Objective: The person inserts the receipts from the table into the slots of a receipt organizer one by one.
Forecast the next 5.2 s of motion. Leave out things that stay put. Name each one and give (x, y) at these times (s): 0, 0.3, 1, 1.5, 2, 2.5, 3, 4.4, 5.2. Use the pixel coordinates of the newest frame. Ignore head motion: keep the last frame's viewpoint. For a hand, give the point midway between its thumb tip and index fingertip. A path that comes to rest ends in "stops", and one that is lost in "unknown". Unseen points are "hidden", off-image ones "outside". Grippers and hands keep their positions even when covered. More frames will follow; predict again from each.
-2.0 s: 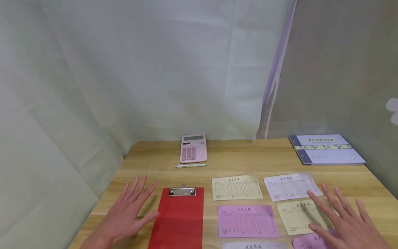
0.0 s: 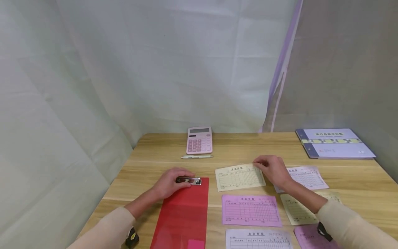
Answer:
yellow paper receipt: (240, 177) (235, 175) (228, 171) (209, 187) (192, 200) (187, 200) (187, 202) (185, 195) (186, 191)
right hand: (247, 165) (246, 165) (240, 160) (221, 173) (203, 185) (197, 188) (197, 187) (197, 185) (197, 183)

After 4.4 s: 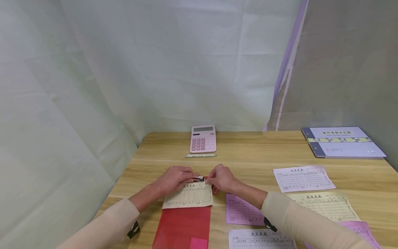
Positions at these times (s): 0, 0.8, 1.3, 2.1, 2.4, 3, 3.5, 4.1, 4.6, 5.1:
yellow paper receipt: (188, 194) (190, 190) (191, 190) (192, 188) (192, 189) (193, 189) (198, 189) stops
pink paper receipt: (244, 212) (244, 212) (244, 212) (244, 212) (244, 212) (244, 212) (244, 212) (244, 212) (244, 212) (260, 210)
right hand: (200, 184) (201, 182) (201, 182) (200, 182) (201, 182) (201, 182) (206, 177) (236, 171) (262, 188) (267, 198)

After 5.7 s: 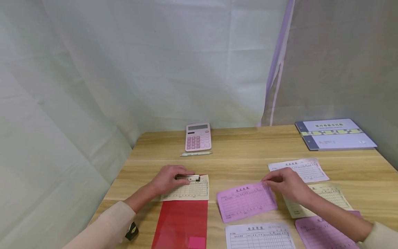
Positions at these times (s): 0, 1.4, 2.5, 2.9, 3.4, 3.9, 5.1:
pink paper receipt: (247, 202) (220, 196) (188, 200) (188, 198) (186, 193) (186, 190) (186, 189)
right hand: (257, 185) (229, 178) (197, 182) stops

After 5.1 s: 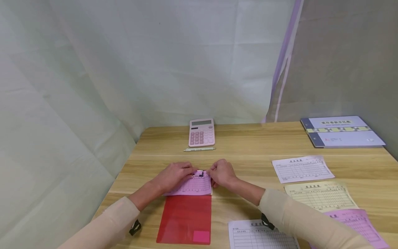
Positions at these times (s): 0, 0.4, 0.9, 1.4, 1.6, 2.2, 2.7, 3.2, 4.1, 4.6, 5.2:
white paper receipt: (262, 237) (262, 237) (262, 237) (262, 237) (262, 237) (262, 237) (263, 237) (261, 233) (244, 197) (244, 194) (235, 189)
right hand: (201, 175) (201, 175) (204, 171) (228, 150) (241, 153) (268, 198) (272, 221) (272, 220) (254, 185) (251, 181) (242, 174)

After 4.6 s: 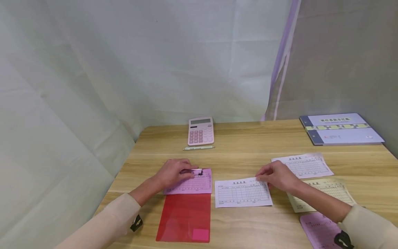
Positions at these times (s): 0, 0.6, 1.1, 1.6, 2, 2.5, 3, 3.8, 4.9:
white paper receipt: (243, 192) (234, 188) (211, 190) (206, 190) (197, 192) (192, 190) (191, 190) (190, 184) (190, 183)
right hand: (250, 179) (241, 173) (219, 175) (214, 176) (204, 176) (199, 175) (199, 175) (200, 171) (200, 171)

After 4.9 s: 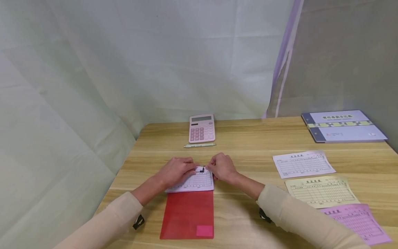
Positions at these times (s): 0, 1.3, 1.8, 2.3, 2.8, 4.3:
white paper receipt: (303, 164) (303, 164) (303, 164) (303, 164) (303, 164) (295, 159)
right hand: (201, 168) (201, 171) (210, 163) (246, 138) (297, 138) (306, 141)

